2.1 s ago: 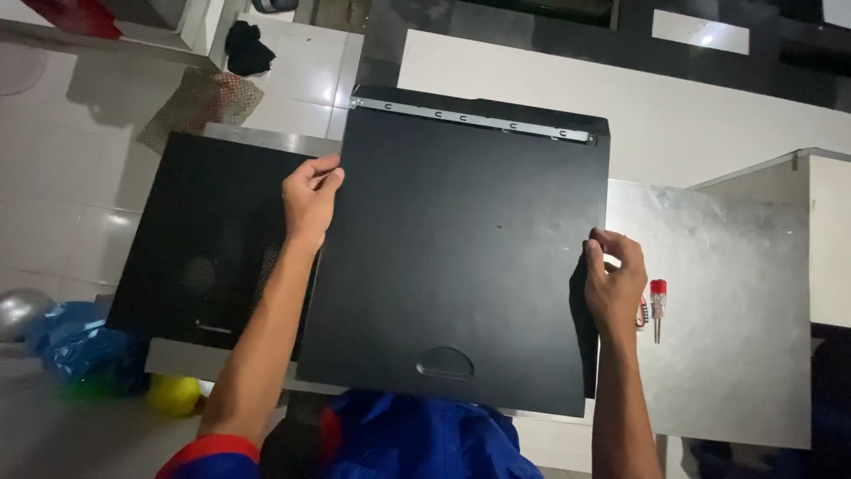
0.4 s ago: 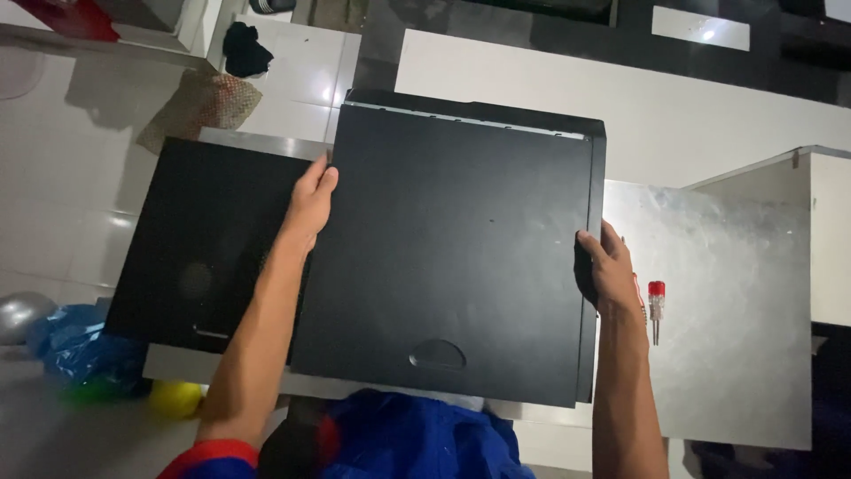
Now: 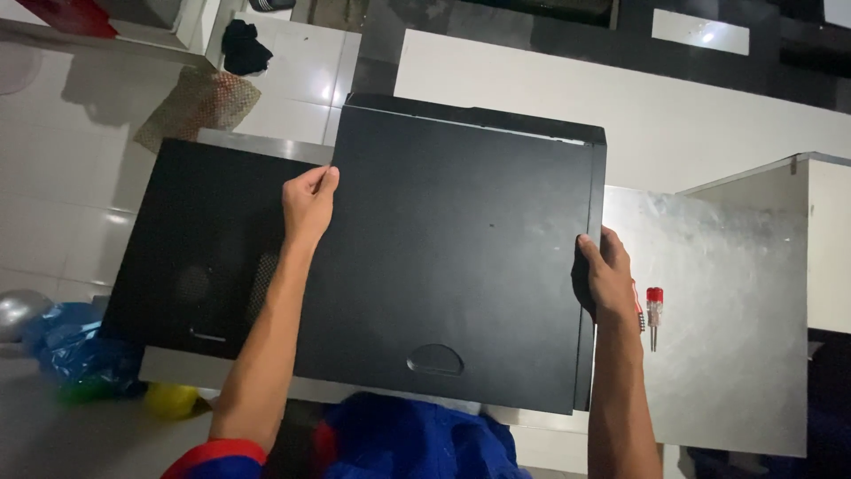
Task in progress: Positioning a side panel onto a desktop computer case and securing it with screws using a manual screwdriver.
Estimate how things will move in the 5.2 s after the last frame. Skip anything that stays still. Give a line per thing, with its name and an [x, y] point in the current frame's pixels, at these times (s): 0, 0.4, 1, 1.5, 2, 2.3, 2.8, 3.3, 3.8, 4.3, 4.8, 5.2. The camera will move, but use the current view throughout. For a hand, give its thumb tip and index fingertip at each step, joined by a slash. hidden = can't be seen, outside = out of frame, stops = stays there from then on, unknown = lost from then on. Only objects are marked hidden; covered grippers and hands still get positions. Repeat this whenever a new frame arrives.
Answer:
left hand: [334, 178]/[333, 173] [333, 161]/[331, 177] [346, 112]/[344, 92] [353, 108]/[357, 95] [347, 108]/[355, 85] [346, 106]/[354, 85] [351, 105]/[361, 93] [476, 116]/[472, 94] [495, 124]/[476, 115] [496, 116]/[470, 123] [491, 110]/[470, 125] [491, 110]/[469, 127]
right hand: [577, 236]/[588, 224] [580, 233]/[587, 232] [587, 179]/[588, 172] [590, 174]/[595, 175] [585, 156]/[593, 127] [581, 157]/[590, 127] [581, 148]/[608, 124] [497, 401]/[543, 322] [499, 417]/[541, 338] [501, 423]/[542, 339] [506, 419]/[581, 349] [522, 419]/[602, 350]

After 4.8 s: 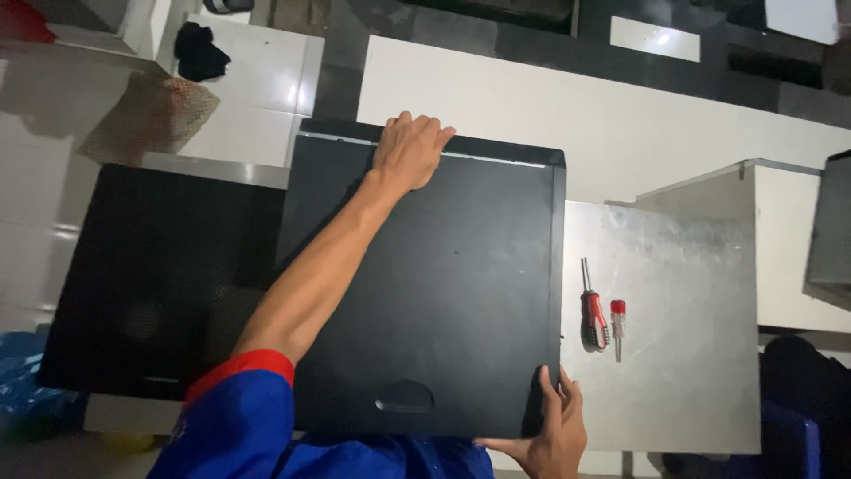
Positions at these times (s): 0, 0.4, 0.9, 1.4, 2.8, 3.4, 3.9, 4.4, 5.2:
solid black side panel: [414, 281] [411, 281] [413, 279] [415, 275] [412, 277] [415, 274] [414, 266] [412, 258] [412, 255]
black desktop computer case: [420, 274] [420, 274] [420, 274] [420, 274] [420, 274] [422, 268] [421, 260] [419, 253] [419, 250]
left hand: [449, 132]/[429, 145] [449, 132]/[428, 148] [453, 126]/[427, 145] [406, 127]/[386, 103] [298, 251]/[276, 205] [299, 430]/[262, 330] [298, 413]/[262, 330] [315, 391]/[290, 366] [291, 373]/[284, 353]
right hand: [474, 444]/[545, 370] [489, 445]/[565, 370] [492, 437]/[563, 373] [500, 435]/[567, 368] [512, 435]/[561, 372] [515, 431]/[558, 371] [511, 420]/[553, 369] [569, 365]/[568, 357] [561, 336]/[564, 336]

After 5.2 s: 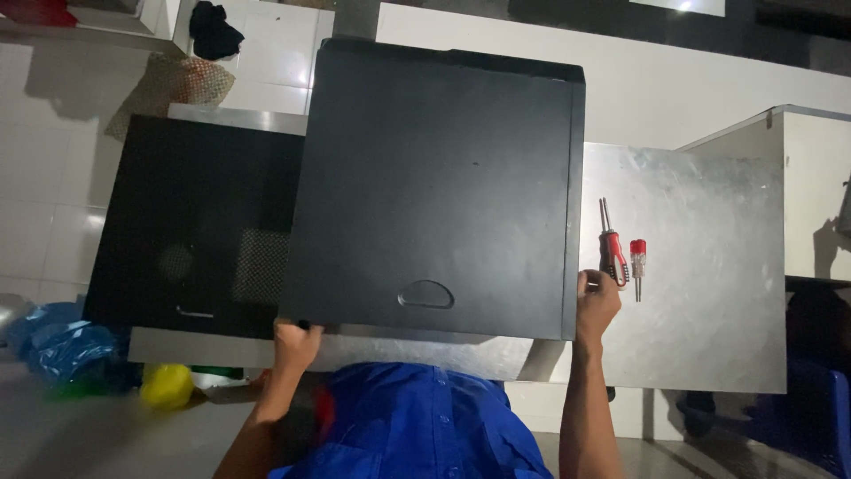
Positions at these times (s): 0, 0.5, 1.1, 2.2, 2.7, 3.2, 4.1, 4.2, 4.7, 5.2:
solid black side panel: [433, 189] [435, 188] [441, 166] stops
black desktop computer case: [440, 184] [441, 182] [448, 160] stops
large screwdriver with red and black handle: [610, 245] [610, 245] [610, 245] [613, 245] [612, 243] [604, 297] [509, 304] [505, 309] [470, 350] [512, 382]
small screw: hidden [582, 277] [581, 255] hidden hidden hidden [465, 261] [463, 266] [438, 324] [494, 320]
left hand: [321, 299]/[314, 284] [305, 309]/[311, 287] [293, 285]/[304, 244] [456, 259]/[461, 257] [451, 250]/[459, 243] [452, 246]/[464, 242] [458, 256]/[467, 256] [457, 259]/[465, 259] [434, 317]/[444, 317] [512, 338]/[525, 339]
right hand: [583, 272]/[586, 272] [584, 290]/[581, 288] [585, 260]/[584, 258] [621, 243]/[622, 245] [612, 255]/[627, 251] [598, 299]/[613, 283] [507, 328]/[510, 305] [500, 332]/[507, 314] [465, 367]/[462, 346] [499, 392]/[511, 384]

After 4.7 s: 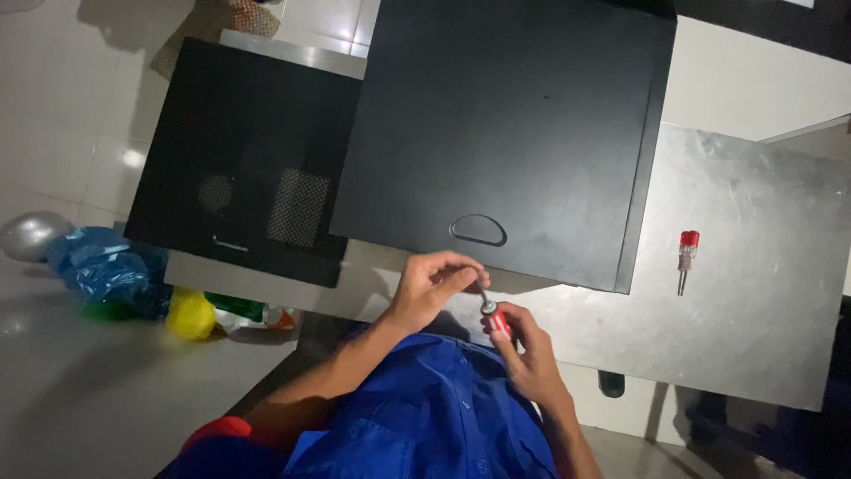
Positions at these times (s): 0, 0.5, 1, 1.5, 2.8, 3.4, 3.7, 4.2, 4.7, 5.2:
large screwdriver with red and black handle: [495, 319] [535, 357] [570, 360] stops
small screw: [479, 279] [535, 286] [582, 291] stops
left hand: [476, 272]/[485, 275] [549, 307]/[561, 311] [580, 293]/[592, 298] [580, 291]/[591, 297] [581, 290]/[590, 295] [580, 292]/[587, 294] stops
right hand: [496, 331]/[494, 310] [523, 363]/[537, 356] [556, 363]/[573, 363] [558, 362]/[566, 367] [576, 360]/[575, 356] [585, 364]/[563, 355] [567, 362]/[567, 364] [580, 366]/[556, 357] [584, 364]/[558, 356] [576, 357]/[574, 331]

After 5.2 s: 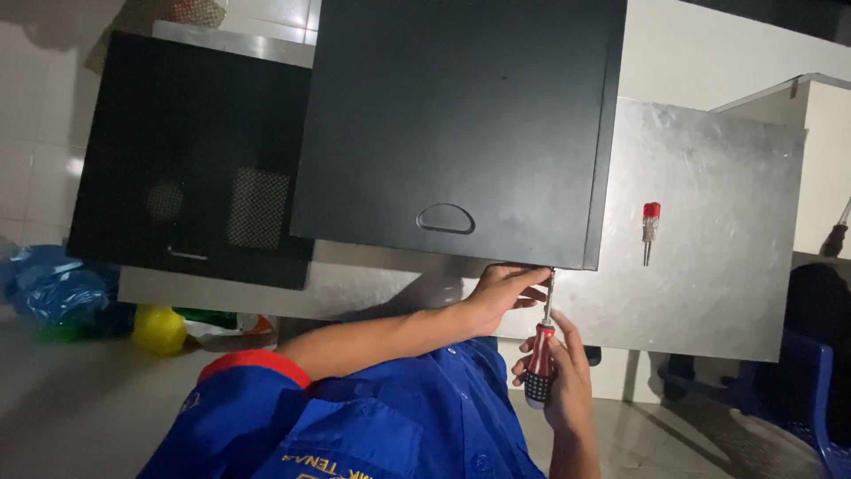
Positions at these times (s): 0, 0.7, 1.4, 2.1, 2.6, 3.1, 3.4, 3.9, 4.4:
left hand: [549, 272]/[551, 275] [550, 302]/[561, 278] [581, 260]/[596, 233] [583, 262]/[596, 232] [584, 261]/[599, 231] [522, 284]/[582, 238] [538, 279]/[586, 243] [546, 276]/[588, 251] [577, 252]/[602, 245]
right hand: [550, 337]/[547, 311] [545, 295]/[530, 314] [542, 295]/[540, 305] [549, 271]/[549, 276] [546, 277]/[542, 280] [544, 278]/[540, 279] [549, 282]/[544, 284] [551, 282]/[545, 285] [547, 273]/[541, 279]

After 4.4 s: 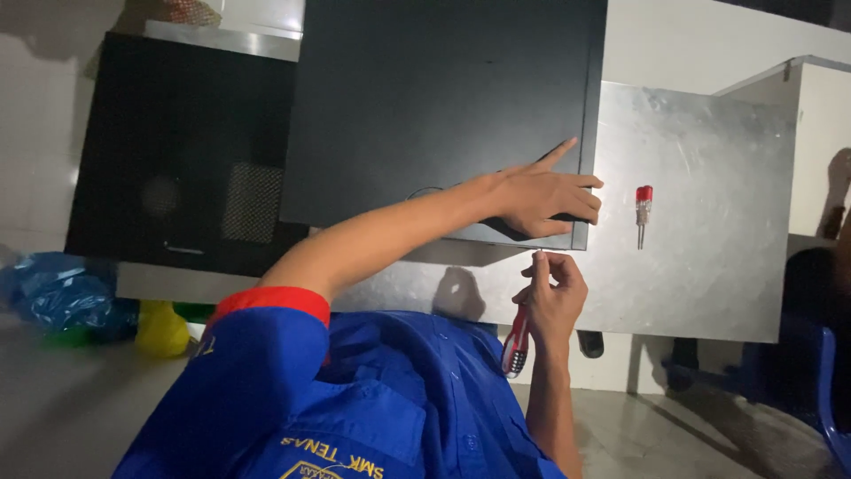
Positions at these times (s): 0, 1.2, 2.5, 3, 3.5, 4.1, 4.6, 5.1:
left hand: [570, 231]/[596, 223] [589, 214]/[596, 202] [534, 336]/[500, 313] [525, 325]/[540, 322] [536, 328]/[518, 311] [529, 321]/[527, 312] [533, 316]/[538, 311] [535, 316]/[530, 309]

